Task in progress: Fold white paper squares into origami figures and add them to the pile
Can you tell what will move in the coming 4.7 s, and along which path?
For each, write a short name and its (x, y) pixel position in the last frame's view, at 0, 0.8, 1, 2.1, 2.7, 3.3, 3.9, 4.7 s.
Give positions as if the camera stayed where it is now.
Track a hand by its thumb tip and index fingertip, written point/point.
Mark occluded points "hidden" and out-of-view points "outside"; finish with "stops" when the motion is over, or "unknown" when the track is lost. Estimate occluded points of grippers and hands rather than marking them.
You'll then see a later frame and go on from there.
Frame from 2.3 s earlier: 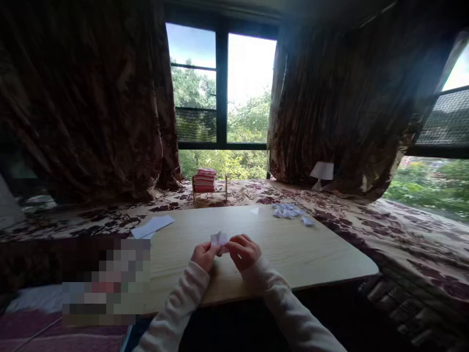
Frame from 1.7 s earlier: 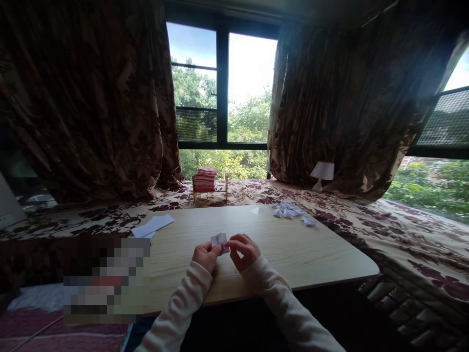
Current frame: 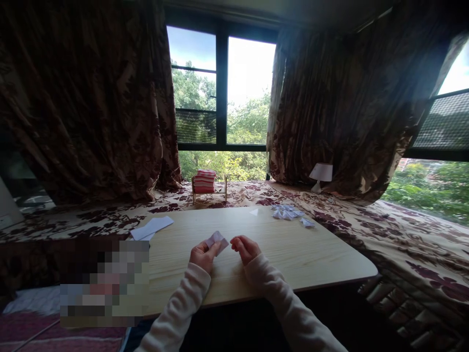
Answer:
folded white origami paper: (217, 242) (227, 250) (221, 245) (223, 248) (225, 250) (226, 251) (226, 251) (230, 248)
left hand: (223, 242)/(222, 242) (228, 247)/(228, 251) (223, 242)/(224, 245) (225, 244)/(226, 247) (227, 247)/(228, 252) (230, 250)/(231, 254) (230, 250)/(228, 258) (231, 250)/(233, 253)
right hand: (235, 239)/(231, 244) (231, 241)/(231, 250) (226, 249)/(225, 249) (230, 247)/(227, 246) (231, 244)/(230, 246) (229, 244)/(232, 246) (229, 249)/(232, 254) (235, 238)/(235, 246)

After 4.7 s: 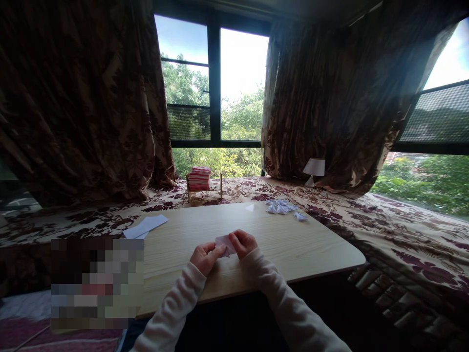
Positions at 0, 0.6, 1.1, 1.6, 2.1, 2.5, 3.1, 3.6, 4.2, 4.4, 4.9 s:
folded white origami paper: (225, 244) (222, 249) (223, 251) (223, 251) (216, 245) stops
right hand: (229, 235)/(230, 242) (224, 241)/(227, 248) (224, 240)/(229, 251) (225, 240)/(231, 251) (225, 242)/(225, 241) (225, 242)/(225, 243) (228, 247)/(224, 248) stops

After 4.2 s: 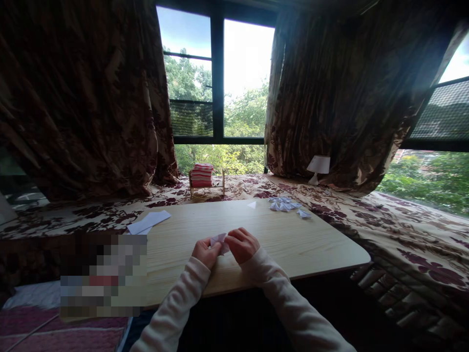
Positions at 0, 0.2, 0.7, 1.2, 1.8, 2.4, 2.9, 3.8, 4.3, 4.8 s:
left hand: (222, 244)/(224, 246) (222, 240)/(224, 246) (225, 242)/(226, 245) (224, 243)/(228, 240) (224, 243)/(227, 244) (224, 240)/(224, 246) (221, 239)/(223, 243) (224, 241)/(225, 241) (222, 237)/(222, 239) (219, 233)/(221, 235)

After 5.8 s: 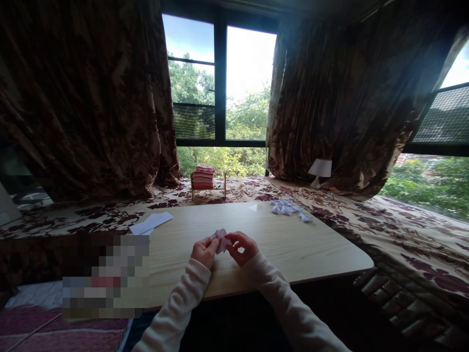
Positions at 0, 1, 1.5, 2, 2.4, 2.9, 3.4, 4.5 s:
left hand: (223, 236)/(224, 237) (224, 240)/(224, 238) (228, 241)/(228, 239) (227, 242)/(226, 240) (228, 243)/(228, 241) (228, 243)/(228, 243) (229, 245)/(229, 248) (223, 237)/(225, 238)

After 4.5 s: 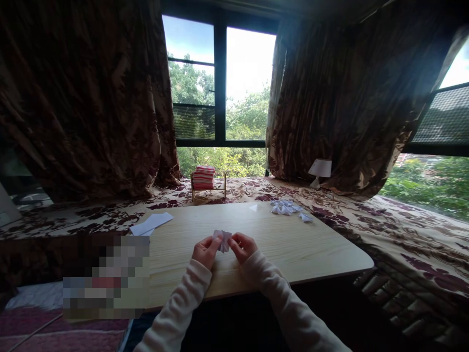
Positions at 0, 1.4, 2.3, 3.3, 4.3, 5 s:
folded white origami paper: (222, 240) (224, 249) (225, 250) (226, 247) (222, 241) (222, 241)
left hand: (224, 237)/(226, 238) (231, 246)/(233, 251) (232, 249)/(233, 254) (229, 243)/(229, 246) (229, 240)/(228, 239) (227, 241)/(227, 243)
right hand: (229, 240)/(230, 247) (228, 242)/(228, 245) (228, 245)/(226, 247) (231, 236)/(231, 244) (235, 232)/(233, 246) (226, 243)/(231, 252)

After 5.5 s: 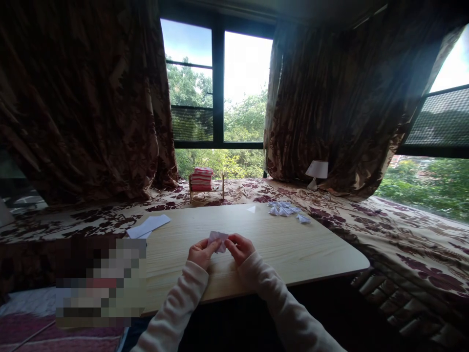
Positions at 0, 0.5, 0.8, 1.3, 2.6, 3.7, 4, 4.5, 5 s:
left hand: (222, 239)/(221, 239) (226, 242)/(227, 243) (226, 242)/(226, 243) (211, 233)/(221, 240) (221, 241)/(222, 253) (222, 243)/(224, 245) (223, 243)/(224, 246) (222, 242)/(224, 245) (222, 243)/(223, 240)

